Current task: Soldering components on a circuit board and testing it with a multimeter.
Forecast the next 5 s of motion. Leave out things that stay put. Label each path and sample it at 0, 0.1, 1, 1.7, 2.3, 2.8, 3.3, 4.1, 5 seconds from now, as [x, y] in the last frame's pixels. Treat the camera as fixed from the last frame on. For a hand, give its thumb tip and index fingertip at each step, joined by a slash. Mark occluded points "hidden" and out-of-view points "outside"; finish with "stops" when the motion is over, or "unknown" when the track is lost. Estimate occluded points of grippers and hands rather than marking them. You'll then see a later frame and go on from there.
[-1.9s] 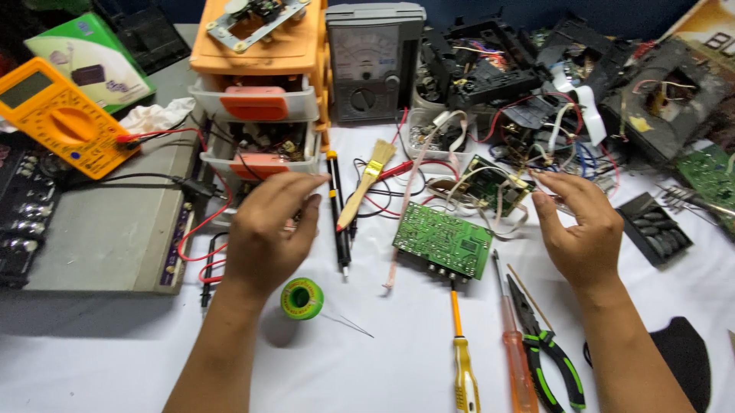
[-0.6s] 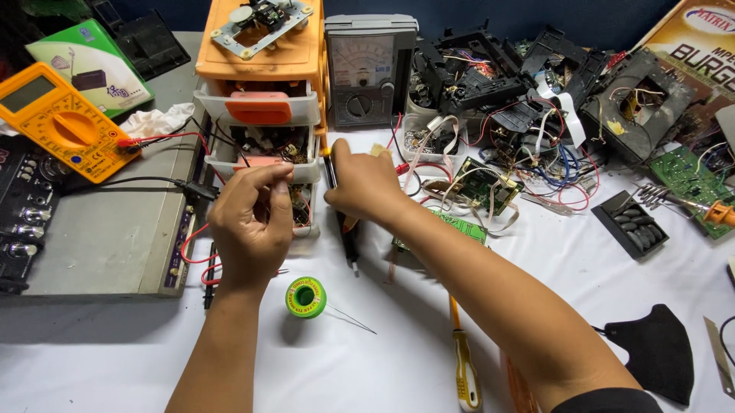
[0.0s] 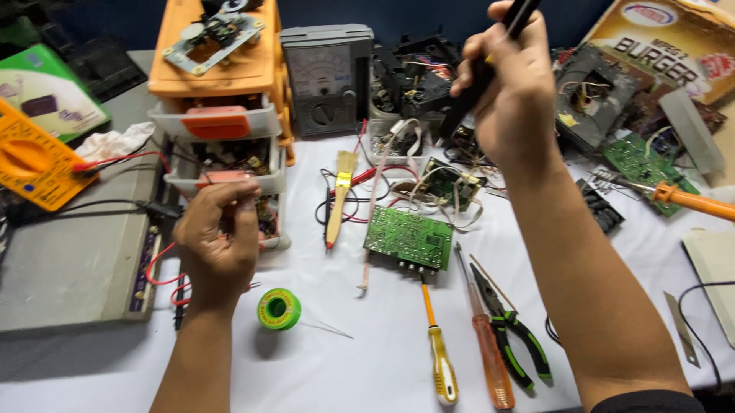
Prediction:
black and yellow desoldering pump: [488, 67] [513, 65] hidden outside outside outside [337, 83] [301, 235] [310, 225]
orange soldering iron: [672, 195] [672, 195] [672, 195] [672, 195] [672, 195] [672, 195] [672, 195] [672, 195] [699, 206]
left hand: [242, 200]/[256, 190] [245, 200]/[258, 190] [282, 207]/[291, 199] [290, 211]/[304, 204] [292, 211]/[304, 205] [292, 211]/[304, 206] [259, 204]/[266, 193] [246, 204]/[257, 197] [361, 303]/[376, 286]
right hand: [493, 31]/[493, 23] [558, 3]/[519, 25] unknown

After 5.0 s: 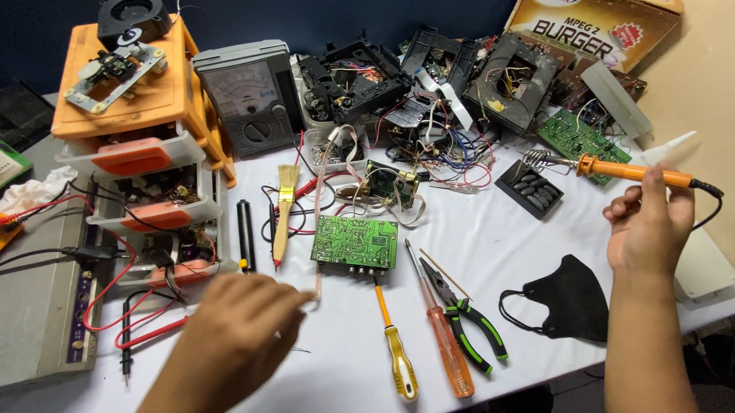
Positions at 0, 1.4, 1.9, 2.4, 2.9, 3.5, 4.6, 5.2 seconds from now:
green solder wire spool: hidden hidden [303, 300] [300, 309] [276, 306] [296, 303] [292, 314] [276, 309]
orange soldering iron: [614, 170] [659, 81] [416, 213] [395, 231] [411, 227] [453, 206] [396, 230] [417, 225]
left hand: [297, 315]/[310, 296] [277, 324]/[273, 330] [303, 266]/[305, 271] [307, 275]/[310, 283] [283, 271]/[286, 279] [298, 259]/[297, 263] [300, 272]/[315, 261] [281, 271]/[291, 265]
right hand: [652, 169]/[650, 175] [692, 193]/[673, 182] [399, 269]/[405, 241] [391, 268]/[384, 254] [411, 256]/[402, 251] [414, 248]/[434, 217] [393, 261]/[384, 244] [412, 254]/[405, 241]

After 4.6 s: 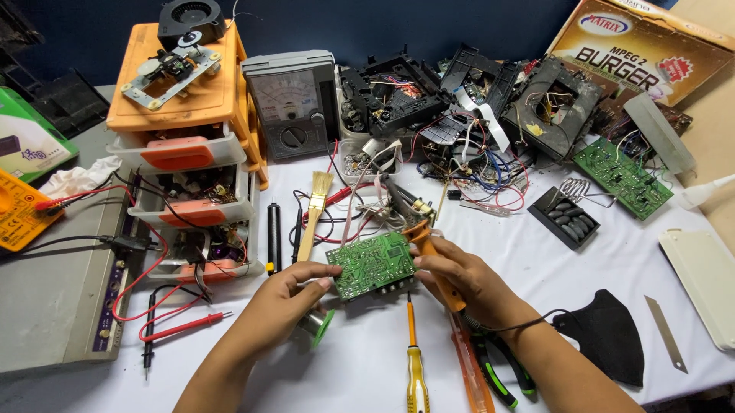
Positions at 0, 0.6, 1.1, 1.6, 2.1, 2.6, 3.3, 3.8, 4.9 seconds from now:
green solder wire spool: [315, 325] [299, 319] [270, 264] [277, 279] hidden hidden hidden hidden [302, 268]
orange soldering iron: [426, 249] [449, 247] [639, 155] [502, 210] [474, 244] [459, 253] [449, 258] stops
left hand: [327, 283]/[342, 273] [310, 281]/[319, 274] [261, 224]/[270, 219] [302, 263]/[302, 256] [312, 263]/[313, 262] [318, 264]/[322, 259] stops
right hand: [422, 281]/[417, 263] [443, 276]/[439, 263] [680, 178]/[649, 151] [493, 208]/[496, 198] [463, 247]/[464, 235] [448, 246]/[449, 247] [439, 252]/[439, 251] stops

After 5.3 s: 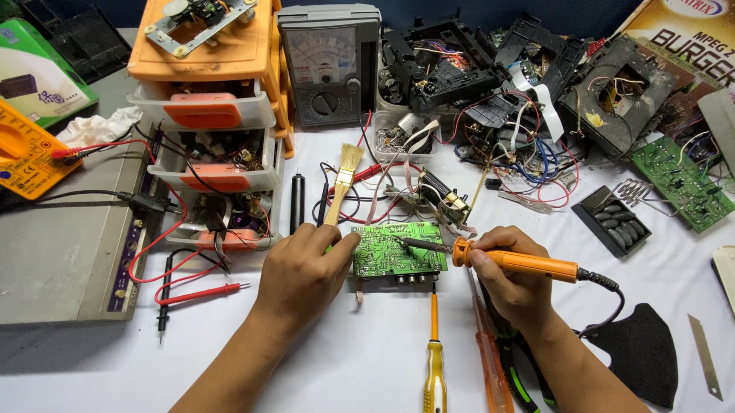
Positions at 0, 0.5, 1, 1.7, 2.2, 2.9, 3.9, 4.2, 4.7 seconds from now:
orange soldering iron: [488, 257] [486, 258] [485, 257] [490, 258] [488, 258] [503, 252] [510, 251] [509, 254] [505, 262]
right hand: [481, 252]/[479, 249] [477, 252]/[476, 249] [475, 252]/[475, 250] [480, 251]/[480, 249] [479, 252]/[479, 250] [495, 245]/[496, 245] [496, 239]/[496, 241] [497, 245]/[496, 247] [490, 257]/[493, 255]

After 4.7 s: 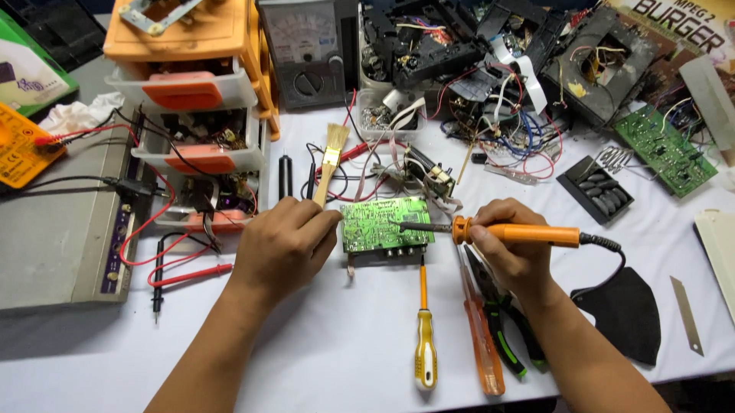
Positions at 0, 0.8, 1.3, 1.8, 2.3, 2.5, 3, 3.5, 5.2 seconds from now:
orange soldering iron: [488, 231] [469, 229] [461, 229] [461, 231] [467, 230] [465, 231] [463, 232] [456, 241] hidden
left hand: [330, 219]/[332, 222] [330, 228]/[327, 230] [332, 230]/[330, 229] [334, 232]/[334, 229] [337, 230]/[337, 227] [339, 232]/[339, 227] [337, 231]/[339, 228] [336, 230]/[338, 227] [270, 295]/[278, 288]
right hand: [473, 226]/[477, 225] [464, 229]/[465, 228] [458, 234]/[460, 230] [459, 234]/[461, 232] [465, 230]/[466, 230] [464, 233]/[466, 231] [462, 235]/[463, 232] [451, 243]/[456, 239] unknown

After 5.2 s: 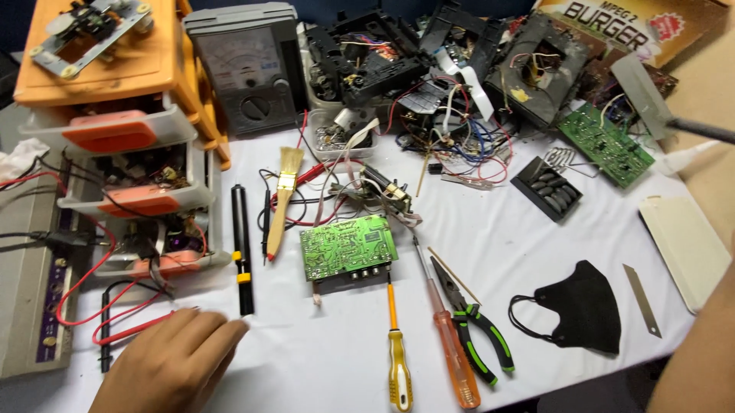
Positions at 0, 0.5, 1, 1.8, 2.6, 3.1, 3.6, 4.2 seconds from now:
green solder wire spool: hidden hidden hidden [152, 405] outside stops
orange soldering iron: hidden [691, 148] [636, 166] [639, 174] stops
wooden paintbrush: [283, 202] [283, 202] [283, 202] [283, 202] [283, 202] [282, 184] [314, 206] [362, 350]
left hand: [228, 337]/[237, 328] [164, 388]/[176, 367] [163, 381]/[178, 364] [201, 377]/[193, 342] [219, 257]/[241, 244] [277, 217]/[275, 216] [305, 252]/[286, 233] [324, 357]/[299, 332]

